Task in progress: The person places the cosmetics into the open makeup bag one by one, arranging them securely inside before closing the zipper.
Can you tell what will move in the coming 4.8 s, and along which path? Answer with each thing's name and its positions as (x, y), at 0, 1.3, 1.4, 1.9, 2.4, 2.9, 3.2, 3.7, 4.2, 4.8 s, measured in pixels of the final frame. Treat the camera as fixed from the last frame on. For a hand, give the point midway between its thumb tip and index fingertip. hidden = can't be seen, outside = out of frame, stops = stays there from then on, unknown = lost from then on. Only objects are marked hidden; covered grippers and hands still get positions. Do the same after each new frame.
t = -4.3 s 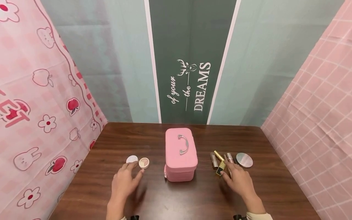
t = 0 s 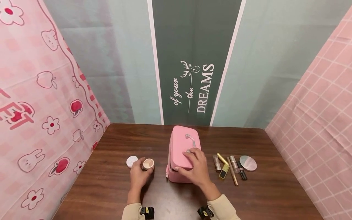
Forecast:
pink makeup case: (183, 158) (186, 158) (187, 158) (188, 158) (188, 158) (191, 157) stops
small beige cosmetic jar: (149, 164) (158, 158) (159, 157) (161, 156) (163, 153) (169, 152) (172, 150) (174, 147) (177, 143) (184, 140)
left hand: (150, 165) (161, 159) (162, 159) (164, 158) (166, 156) (172, 154) (175, 153) (177, 150) (181, 146) (188, 143)
right hand: (183, 163) (204, 155) (206, 155) (211, 153) (213, 155) (220, 158) (225, 159) (229, 161) stops

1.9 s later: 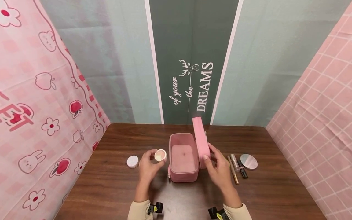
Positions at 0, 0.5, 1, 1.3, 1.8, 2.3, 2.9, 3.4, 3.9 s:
small beige cosmetic jar: (161, 155) (162, 153) (168, 151) (171, 150) (174, 147) (176, 143) (184, 140) (186, 141) (188, 143)
left hand: (164, 157) (166, 155) (172, 154) (174, 152) (177, 149) (180, 145) (187, 142) (188, 145) (189, 145)
right hand: (211, 152) (212, 155) (220, 157) (225, 159) (229, 161) (231, 161) stops

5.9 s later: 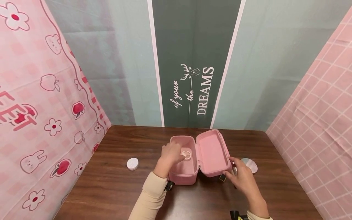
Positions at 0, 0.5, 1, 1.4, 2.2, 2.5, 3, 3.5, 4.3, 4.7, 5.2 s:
left hand: (187, 155) (182, 155) (173, 157) (166, 161) (156, 165) (152, 165) (144, 164) (139, 164) (133, 166) (134, 165) (136, 164)

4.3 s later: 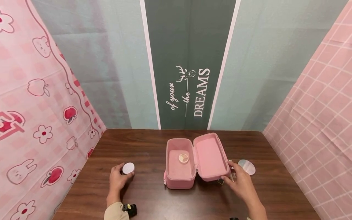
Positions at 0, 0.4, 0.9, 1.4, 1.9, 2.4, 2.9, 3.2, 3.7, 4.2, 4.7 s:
white round cosmetic jar: (128, 169) (128, 168) (129, 166) (134, 169) (141, 167) (148, 160) (155, 157) (160, 157) (167, 154) (171, 151) (176, 149)
left hand: (129, 171) (130, 170) (132, 169) (137, 172) (143, 169) (151, 164) (159, 160) (164, 159) (171, 156) (175, 154) (180, 151)

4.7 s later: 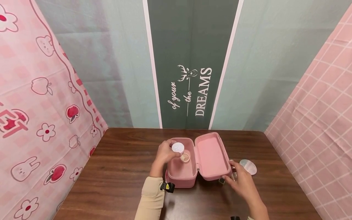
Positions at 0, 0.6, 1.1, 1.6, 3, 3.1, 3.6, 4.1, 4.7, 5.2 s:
white round cosmetic jar: (178, 148) (181, 147) (186, 147) (186, 150) (180, 158) stops
left hand: (181, 150) (184, 149) (189, 151) (189, 153) (187, 145) (184, 144) (172, 144) (171, 147) (166, 155) (164, 161)
right hand: (232, 171) (231, 171) (231, 171) (231, 171) (233, 173) (233, 173) (233, 173) (233, 168) (231, 153) (227, 146)

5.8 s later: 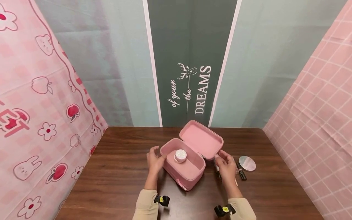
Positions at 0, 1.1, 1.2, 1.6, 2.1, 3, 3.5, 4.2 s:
left hand: (165, 152) (164, 151) (164, 153) (163, 158) (165, 168) (166, 164) (165, 153) (165, 154)
right hand: (223, 154) (207, 169) (207, 168) (209, 161) (209, 155) (210, 158) (212, 165) (210, 168)

